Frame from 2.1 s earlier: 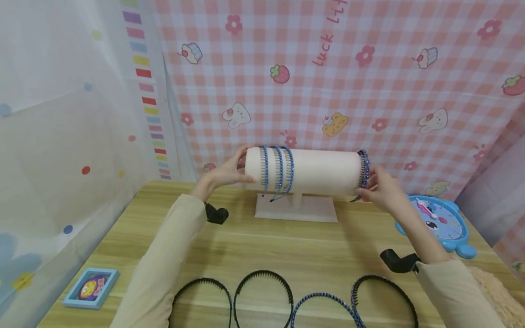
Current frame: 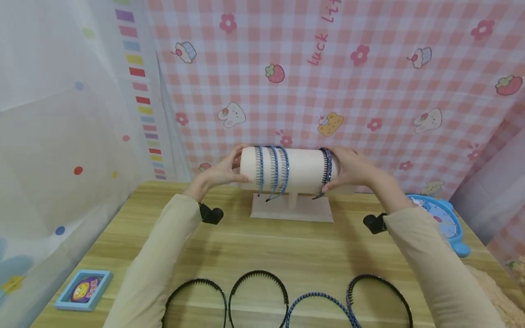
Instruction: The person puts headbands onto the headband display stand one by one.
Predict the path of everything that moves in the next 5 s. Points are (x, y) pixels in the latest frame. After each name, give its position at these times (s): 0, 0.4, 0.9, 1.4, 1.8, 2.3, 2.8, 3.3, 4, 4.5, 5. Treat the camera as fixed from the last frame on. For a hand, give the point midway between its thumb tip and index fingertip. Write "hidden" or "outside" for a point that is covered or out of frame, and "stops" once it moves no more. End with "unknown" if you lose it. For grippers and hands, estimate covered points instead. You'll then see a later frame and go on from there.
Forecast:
dark blue rhinestone toothed headband: (328, 167) (315, 167) (300, 166) (296, 166) stops
dark blue rhinestone toothed headband: (374, 277) (374, 277) (374, 277) (374, 277) (374, 277) (374, 277) (374, 277) (374, 277) (373, 270) (390, 239) (386, 190)
right hand: (318, 168) (306, 167) (293, 166) (289, 165) (288, 165) (290, 165) (328, 171) (356, 253) (363, 266) (373, 235) (373, 182)

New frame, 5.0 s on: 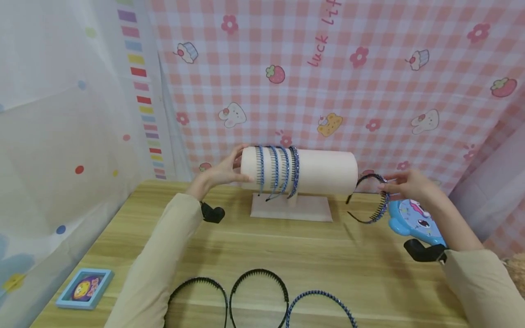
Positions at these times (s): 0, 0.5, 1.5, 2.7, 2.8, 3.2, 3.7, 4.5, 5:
dark blue rhinestone toothed headband: (385, 190) (358, 173) (355, 170) (328, 167) (324, 168) (311, 166) (307, 166) stops
right hand: (372, 181) (354, 156) (346, 162) (320, 163) (317, 162) (304, 162) (299, 161) stops

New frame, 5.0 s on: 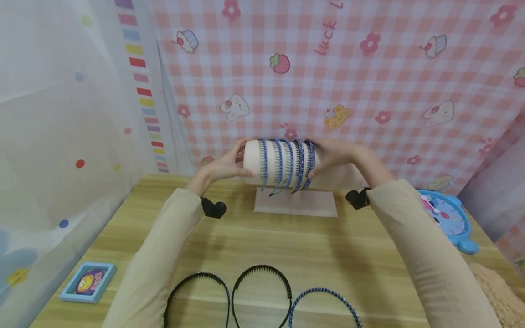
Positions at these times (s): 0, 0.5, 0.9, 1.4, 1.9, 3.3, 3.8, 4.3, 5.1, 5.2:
light blue beaded toothed headband: (322, 290) (322, 290) (322, 290) (322, 290) (322, 290) (342, 248) (374, 219) (382, 208) (368, 172) (366, 168)
right hand: (302, 157) (303, 156) (305, 154) (309, 157) (319, 216) (335, 249) (358, 214) (371, 200) (362, 158) (360, 155)

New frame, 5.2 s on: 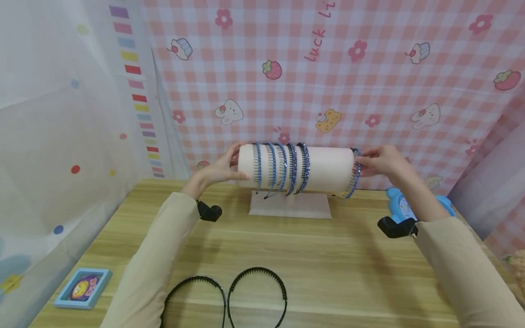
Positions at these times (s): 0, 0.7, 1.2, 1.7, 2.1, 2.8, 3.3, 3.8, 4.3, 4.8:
light blue beaded toothed headband: (357, 169) (345, 167) (342, 166) (330, 166) (324, 165) (319, 165) stops
right hand: (351, 157) (339, 149) (332, 162) (320, 161) (314, 162) (308, 161) (308, 161) (308, 160) (262, 211) (260, 265)

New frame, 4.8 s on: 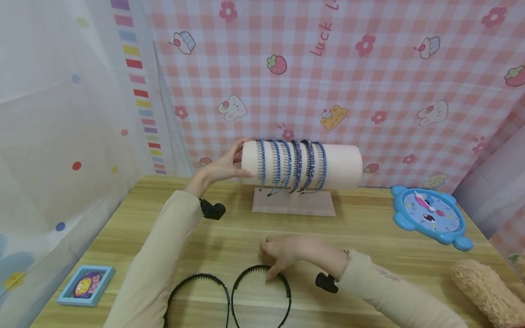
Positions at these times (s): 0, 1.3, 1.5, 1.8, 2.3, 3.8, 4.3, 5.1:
black toothed headband: (262, 267) (320, 227) (337, 220) (349, 212) (368, 211) (360, 163) (356, 164) (356, 164)
right hand: (263, 263) (315, 229) (326, 220) (337, 215) (359, 209) (352, 156) (351, 152) (349, 160)

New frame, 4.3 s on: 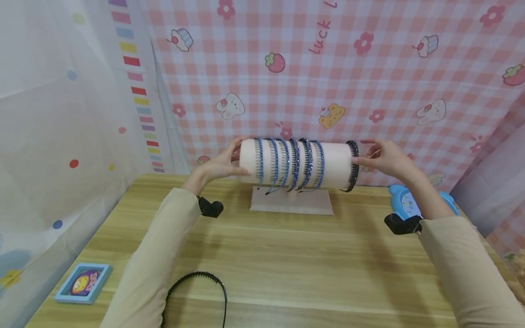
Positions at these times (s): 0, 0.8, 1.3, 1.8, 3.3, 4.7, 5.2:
black toothed headband: (354, 163) (354, 163) (352, 163) (340, 162) (332, 162) stops
dark rhinestone toothed headband: (199, 273) (199, 273) (199, 273) (199, 273) (199, 273) (199, 273) (217, 266)
right hand: (349, 151) (347, 159) (342, 160) (330, 160) (321, 161) (212, 266) (224, 264)

